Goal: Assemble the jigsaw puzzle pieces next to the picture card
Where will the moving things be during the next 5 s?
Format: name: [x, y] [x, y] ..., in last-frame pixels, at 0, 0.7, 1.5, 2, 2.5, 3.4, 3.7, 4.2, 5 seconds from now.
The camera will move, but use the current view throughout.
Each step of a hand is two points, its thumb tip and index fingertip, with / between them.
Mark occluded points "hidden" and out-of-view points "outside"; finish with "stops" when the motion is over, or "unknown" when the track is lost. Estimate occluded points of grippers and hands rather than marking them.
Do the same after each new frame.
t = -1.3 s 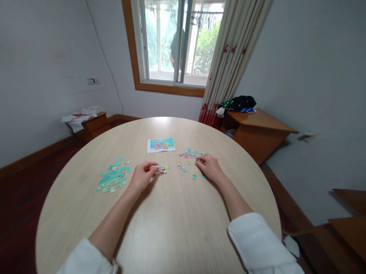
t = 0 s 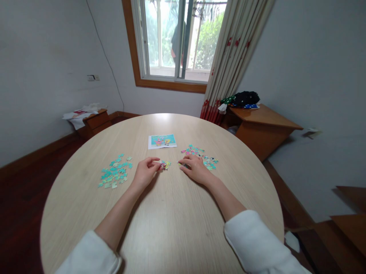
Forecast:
pale multicolored puzzle piece: [161, 162] [158, 157] [159, 158] [160, 158] [160, 158] [160, 156] stops
teal patterned puzzle piece: hidden hidden hidden hidden [204, 153] [190, 147] [181, 155] [173, 161] [175, 164]
left hand: [165, 162]/[160, 160] [158, 157]/[158, 156] [156, 159]/[158, 157] [158, 159]/[159, 158] [157, 158]/[160, 157] [162, 157]/[160, 156] [162, 157]/[161, 156] [159, 155]/[157, 154] [160, 156]/[157, 153]
right hand: [181, 167]/[178, 164] [163, 171]/[159, 165] [201, 152]/[198, 151] [204, 153]/[204, 154] [204, 153]/[205, 155] [195, 151]/[188, 147] [182, 158]/[178, 155] [171, 160]/[171, 159] [176, 163]/[172, 162]

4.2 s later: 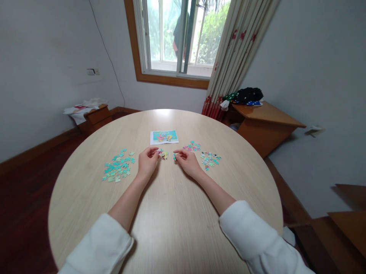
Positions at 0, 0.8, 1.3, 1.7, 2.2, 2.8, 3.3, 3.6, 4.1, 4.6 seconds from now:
pale multicolored puzzle piece: [160, 151] [161, 150] [161, 150] [159, 151] [168, 156] hidden hidden hidden hidden hidden
teal patterned puzzle piece: [175, 156] [177, 159] [177, 161] [177, 161] [176, 166] stops
left hand: [161, 150]/[159, 150] [162, 151]/[159, 149] [163, 151]/[159, 148] [158, 152]/[158, 150] [169, 156]/[166, 157] [160, 158]/[165, 156] [159, 160]/[165, 157] [159, 163]/[167, 160] [158, 163]/[165, 160] [157, 162]/[165, 157]
right hand: [174, 156]/[173, 154] [178, 158]/[174, 157] [179, 160]/[175, 159] [179, 160]/[175, 159] [174, 160]/[172, 158] [189, 150]/[188, 156] [194, 152]/[195, 157] [194, 152]/[196, 157] stops

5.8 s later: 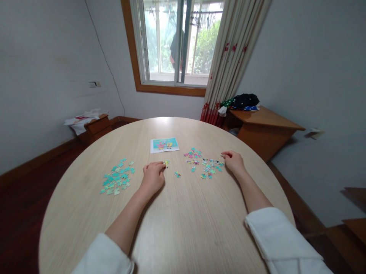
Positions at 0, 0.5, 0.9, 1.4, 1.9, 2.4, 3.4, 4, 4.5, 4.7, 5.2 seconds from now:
teal puzzle piece with dark spot: [221, 164] [220, 162] [220, 162] [220, 161] [219, 159] [219, 159] [215, 153] [186, 161] [184, 161] [183, 161] [180, 164]
right hand: [225, 156]/[220, 155] [223, 161]/[220, 161] [221, 165]/[223, 163] [221, 163]/[221, 162] [220, 161]/[220, 162] [220, 160]/[221, 160] [212, 154]/[215, 153] [184, 160]/[186, 158] [183, 160]/[188, 160] [182, 160]/[188, 161] [181, 163]/[181, 163]

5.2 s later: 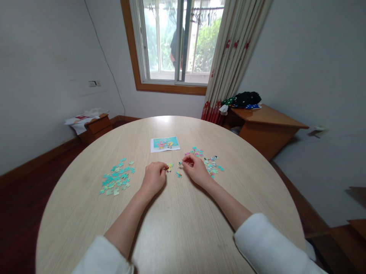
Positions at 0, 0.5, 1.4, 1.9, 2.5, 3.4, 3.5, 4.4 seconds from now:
teal puzzle piece with dark spot: [181, 164] [175, 166] [174, 167] [173, 168] [177, 163] [166, 160] stops
left hand: [162, 171]/[169, 170] [162, 170]/[169, 170] [163, 170]/[170, 170] [163, 170]/[170, 170] [163, 169]/[170, 168] [170, 161]/[167, 166] stops
right hand: [182, 163]/[182, 162] [178, 166]/[173, 166] [176, 169]/[174, 171] [175, 171]/[174, 174] [178, 160]/[180, 163] [175, 174]/[173, 171] [176, 173]/[174, 173] [183, 163]/[179, 162]

